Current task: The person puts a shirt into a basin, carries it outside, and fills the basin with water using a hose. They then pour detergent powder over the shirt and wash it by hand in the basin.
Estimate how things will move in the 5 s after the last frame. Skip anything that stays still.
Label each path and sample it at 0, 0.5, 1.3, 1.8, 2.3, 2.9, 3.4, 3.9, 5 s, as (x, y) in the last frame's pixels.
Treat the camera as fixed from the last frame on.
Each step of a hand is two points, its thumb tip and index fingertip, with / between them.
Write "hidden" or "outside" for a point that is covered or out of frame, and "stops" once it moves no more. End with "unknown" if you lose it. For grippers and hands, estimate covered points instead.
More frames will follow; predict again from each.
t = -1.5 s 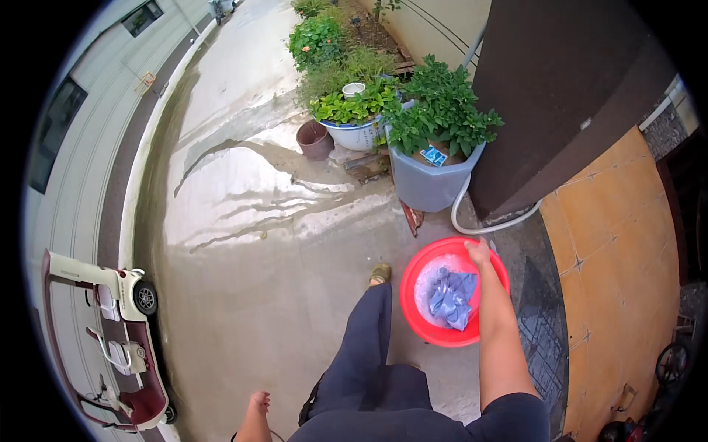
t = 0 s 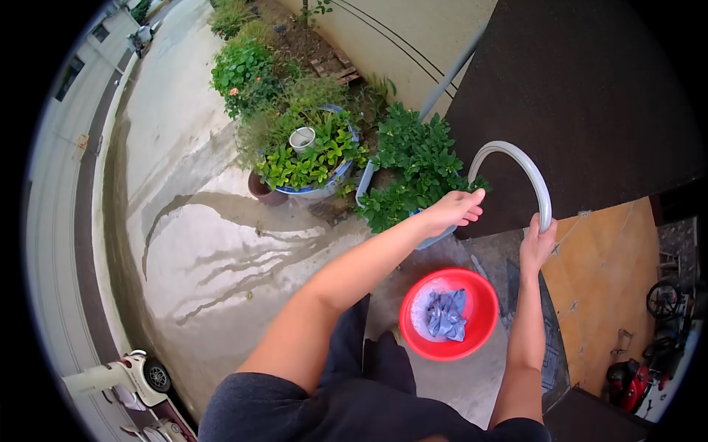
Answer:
white garden hose: (533, 177) (498, 107) (450, 137) (431, 159) (483, 216) stops
left hand: (482, 191)/(478, 203) (432, 23)/(433, 28) (301, 198)/(307, 194) (314, 216)/(320, 212) (313, 202)/(317, 200) (315, 190)/(315, 187) (331, 285)/(329, 277) (435, 354)/(436, 340) (556, 434)/(553, 432)
right hand: (537, 214)/(541, 220) (474, 106)/(489, 103) (427, 124)/(432, 127) (420, 138)/(420, 139) (437, 105)/(440, 103) (470, 292)/(471, 295) (537, 400)/(525, 374) (522, 426)/(529, 421) (604, 380)/(607, 374)

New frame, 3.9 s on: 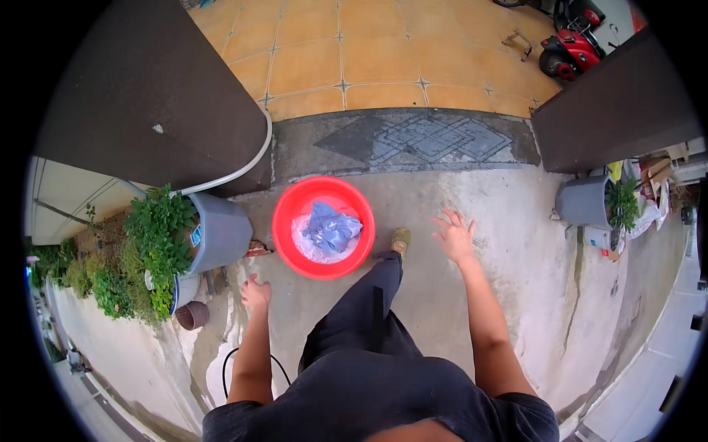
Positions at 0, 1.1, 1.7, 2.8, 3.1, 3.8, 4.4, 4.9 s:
red plastic basin: (324, 228) (324, 228) (322, 230) (353, 121) stops
blue shirt: (331, 229) (331, 229) (331, 227) (356, 124) (352, 99) (356, 117) (351, 102) (350, 115)
left hand: (266, 285)/(254, 277) (504, 175)/(502, 177) (383, 219)/(378, 229) (358, 116)/(343, 118) (356, 90)/(351, 79) (368, 110)/(351, 111) (343, 94)/(337, 101) (343, 97)/(337, 102)
right hand: (431, 227)/(437, 211) (467, 75)/(458, 68) (342, 190)/(341, 192) (362, 71)/(366, 74) (367, 65)/(365, 60) (360, 103)/(349, 99) (352, 79)/(348, 80) (347, 101)/(344, 100)

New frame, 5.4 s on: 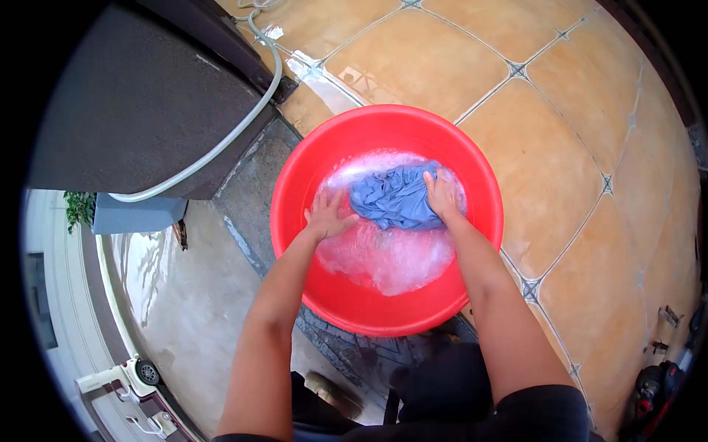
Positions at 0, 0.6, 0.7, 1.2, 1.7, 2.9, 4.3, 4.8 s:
blue shirt: (398, 197) (461, 154) (456, 158) (444, 167) (434, 161) (447, 174) (449, 171) (447, 167)
left hand: (358, 218)/(338, 188) (429, 129)/(404, 136) (432, 121)/(402, 112) (461, 127)/(442, 129) (443, 157)/(431, 137) (450, 152)/(447, 142) (461, 157)/(457, 140) (445, 136)/(443, 137)
right hand: (427, 175)/(437, 171) (475, 144)/(473, 145) (472, 153)/(480, 142) (463, 141)/(472, 150) (448, 169)/(462, 163) (466, 156)/(467, 157) (448, 172)/(471, 160) (452, 153)/(472, 151)

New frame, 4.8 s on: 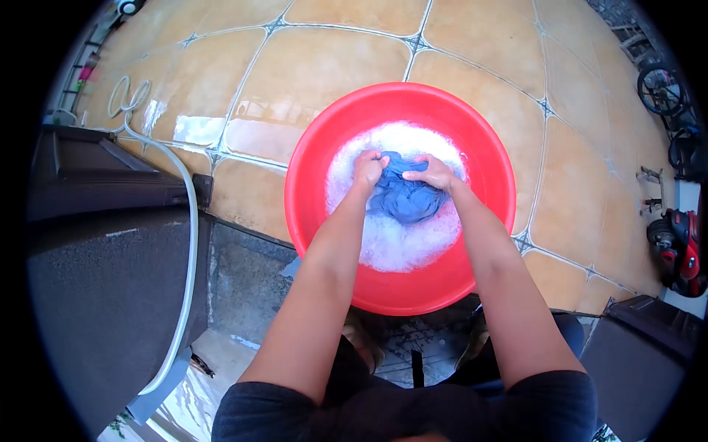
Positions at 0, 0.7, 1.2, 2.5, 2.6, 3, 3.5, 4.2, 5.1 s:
blue shirt: (404, 188) (412, 180) (403, 180) (422, 192) (417, 198) (432, 204) (406, 204) (411, 200) (409, 208)
left hand: (385, 157)/(383, 158) (346, 149)/(334, 142) (385, 160)/(378, 145) (374, 134)/(383, 145) (367, 144)/(379, 146) (347, 132)/(324, 145) (378, 185)/(370, 164) (364, 164)/(396, 157) (378, 211)/(371, 184)
right hand: (404, 177)/(418, 158) (465, 158)/(473, 145) (406, 172)/(406, 147) (447, 170)/(444, 139) (455, 213)/(440, 173) (473, 171)/(468, 143) (416, 180)/(411, 149) (353, 227)/(370, 212) (401, 186)/(387, 162)

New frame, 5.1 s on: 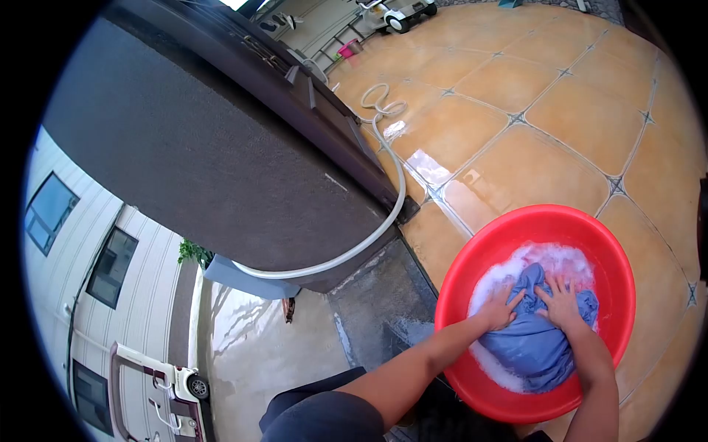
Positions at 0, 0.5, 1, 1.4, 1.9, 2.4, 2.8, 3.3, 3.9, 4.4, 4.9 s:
blue shirt: (537, 328) (535, 311) (543, 324) (537, 328) (529, 319) (531, 326) (544, 322) (545, 308) (530, 310) (542, 323) (534, 329)
left hand: (514, 315)/(524, 290) (514, 263)/(533, 263) (524, 268)/(539, 279) (509, 271)/(528, 280) (517, 285)/(505, 260) (511, 264)/(529, 270) (518, 267)/(538, 267) (513, 258)/(496, 250) (514, 253)/(530, 264) (533, 265)/(544, 273) (526, 312)/(531, 283)
right hand: (543, 306)/(545, 280) (487, 325)/(494, 307) (529, 288)/(537, 280) (560, 302)/(569, 292) (540, 303)/(566, 271) (532, 295)/(538, 275) (504, 312)/(514, 304) (584, 302)/(588, 273) (504, 310)/(503, 293) (558, 263)/(564, 265) (544, 303)/(545, 279)

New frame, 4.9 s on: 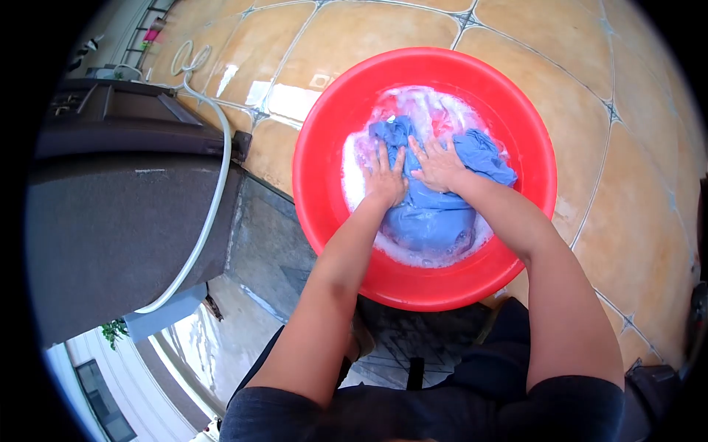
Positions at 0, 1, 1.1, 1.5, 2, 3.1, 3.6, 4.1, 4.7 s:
blue shirt: (429, 193) (445, 195) (443, 192) (426, 182) (423, 193) (440, 195) (418, 178) (423, 192) (429, 188)
left hand: (409, 179)/(398, 146) (404, 124)/(431, 122) (395, 125)/(415, 126) (348, 143)/(319, 164) (398, 158)/(375, 126) (365, 114)/(398, 120) (336, 142)/(351, 142) (388, 173)/(387, 142) (387, 125)/(413, 127)
right hand: (425, 161)/(412, 136) (402, 124)/(411, 127) (399, 135)/(406, 142) (430, 97)/(432, 104) (433, 162)/(420, 138) (376, 163)/(383, 149) (449, 111)/(454, 111) (424, 184)/(411, 148) (368, 177)/(382, 159)

